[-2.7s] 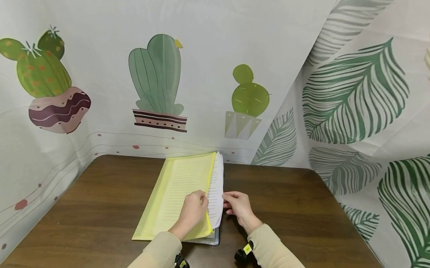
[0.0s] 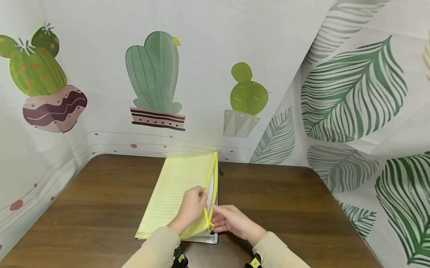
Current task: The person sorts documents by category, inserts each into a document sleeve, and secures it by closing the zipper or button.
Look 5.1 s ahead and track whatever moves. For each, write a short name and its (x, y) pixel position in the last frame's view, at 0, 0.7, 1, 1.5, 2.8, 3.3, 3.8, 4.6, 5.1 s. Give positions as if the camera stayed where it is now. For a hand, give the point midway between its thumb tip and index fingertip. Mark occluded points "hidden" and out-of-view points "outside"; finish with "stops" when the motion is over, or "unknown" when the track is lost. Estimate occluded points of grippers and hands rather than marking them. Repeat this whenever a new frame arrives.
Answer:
left hand: (206, 194) (210, 199) (215, 205) (216, 221) stops
right hand: (211, 213) (217, 229) (219, 230) (221, 232) (221, 225) (220, 222) (220, 218) (220, 214) (221, 211)

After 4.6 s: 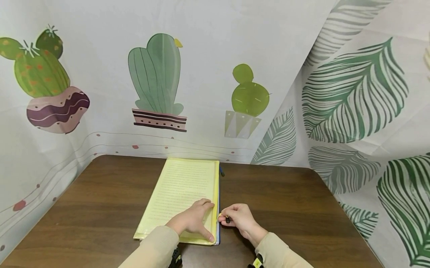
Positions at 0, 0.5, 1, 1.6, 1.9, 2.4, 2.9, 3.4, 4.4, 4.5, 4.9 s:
right hand: (222, 215) (222, 211) (222, 209) (222, 206) (223, 205) (223, 202) (223, 199) (223, 197) (223, 191) stops

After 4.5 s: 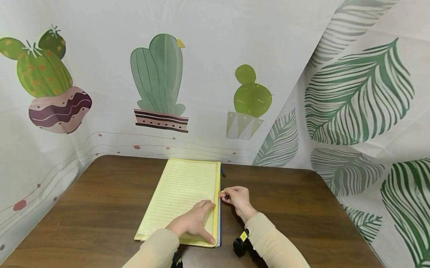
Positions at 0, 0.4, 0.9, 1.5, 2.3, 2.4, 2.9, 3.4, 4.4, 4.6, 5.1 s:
right hand: (225, 192) (225, 190) (225, 186) (225, 181) (225, 174) (225, 172) (224, 167) (224, 164) (223, 154) (224, 151) (225, 164)

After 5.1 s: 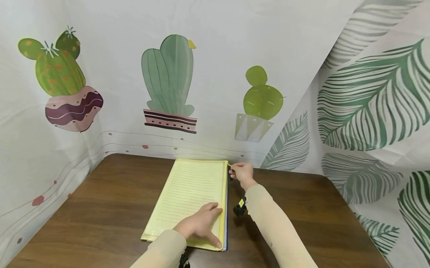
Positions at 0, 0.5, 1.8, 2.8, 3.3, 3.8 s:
yellow zippered document sleeve: (191, 200) (191, 201) (193, 202) (210, 205) (229, 208) hidden
left hand: (223, 228) (218, 211) (164, 188) (180, 191) (201, 195) unknown
right hand: (233, 166) (231, 176) (225, 185) (240, 183) (260, 186) unknown

